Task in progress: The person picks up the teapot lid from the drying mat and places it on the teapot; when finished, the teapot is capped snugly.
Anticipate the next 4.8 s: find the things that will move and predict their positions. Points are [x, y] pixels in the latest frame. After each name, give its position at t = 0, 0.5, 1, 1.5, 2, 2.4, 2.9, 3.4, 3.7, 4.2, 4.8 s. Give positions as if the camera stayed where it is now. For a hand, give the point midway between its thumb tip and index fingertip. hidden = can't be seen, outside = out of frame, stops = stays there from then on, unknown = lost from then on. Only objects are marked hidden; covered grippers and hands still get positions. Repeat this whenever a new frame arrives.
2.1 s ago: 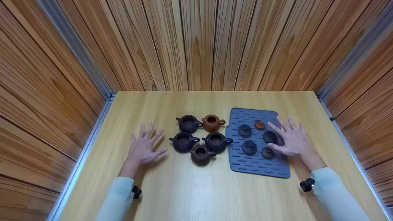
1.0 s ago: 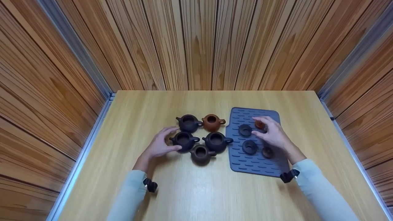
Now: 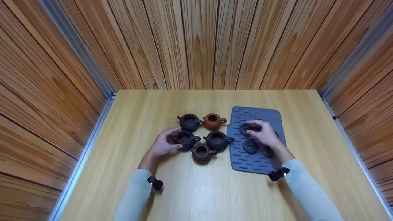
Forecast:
dark round teapot lid: [246, 129] [246, 129] [244, 129] [244, 130] [244, 130] [245, 129] [243, 127] [236, 125] [229, 127] [217, 130] [203, 130]
right hand: [249, 128] [248, 130] [247, 130] [247, 130] [247, 130] [248, 129] [246, 126] [239, 125] [232, 126] [220, 129] [206, 129]

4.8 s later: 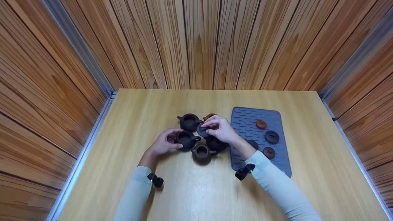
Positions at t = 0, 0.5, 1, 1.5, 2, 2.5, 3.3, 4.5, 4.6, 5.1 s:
dark round teapot lid: [203, 130] [195, 128] [188, 130] [185, 133] [184, 135] stops
right hand: [207, 129] [198, 128] [192, 129] [189, 131] [188, 133] [188, 134] [188, 136] [187, 137] [187, 136] [188, 134]

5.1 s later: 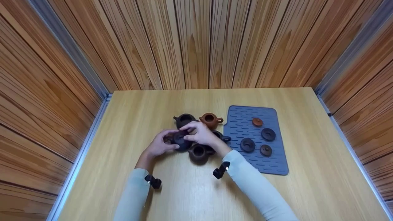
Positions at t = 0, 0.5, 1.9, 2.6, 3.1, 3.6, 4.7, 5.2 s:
left hand: [181, 139] [182, 139] [182, 138] [182, 139] [182, 139] [183, 139] [179, 124] [185, 118]
right hand: [185, 134] [192, 132] [235, 117] [256, 118] [269, 125] [270, 130] stops

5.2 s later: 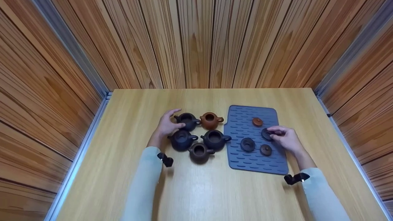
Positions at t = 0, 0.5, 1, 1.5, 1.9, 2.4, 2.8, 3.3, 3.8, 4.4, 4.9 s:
dark round teapot lid: [268, 134] [268, 134] [268, 134] [265, 130] [259, 125] [248, 120] [235, 115] [221, 112] [204, 110] [190, 112] [189, 113]
right hand: [272, 132] [272, 132] [272, 132] [268, 127] [262, 123] [251, 117] [239, 114] [224, 110] [207, 108] [192, 111] [191, 112]

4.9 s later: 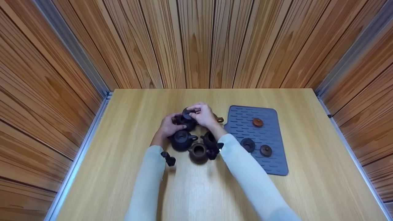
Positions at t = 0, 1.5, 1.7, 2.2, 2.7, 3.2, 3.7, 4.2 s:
right hand: [191, 112] [189, 116] [189, 117] [191, 118] [190, 119] [190, 119] [192, 116] [200, 114]

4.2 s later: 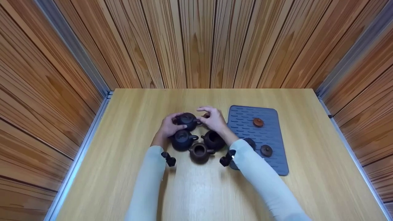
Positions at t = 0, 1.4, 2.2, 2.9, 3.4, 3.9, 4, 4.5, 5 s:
left hand: [187, 120] [187, 120] [188, 120] [187, 120] [189, 118] [195, 112] [197, 111] [209, 114] [213, 116]
right hand: [201, 114] [245, 113] [257, 120] stops

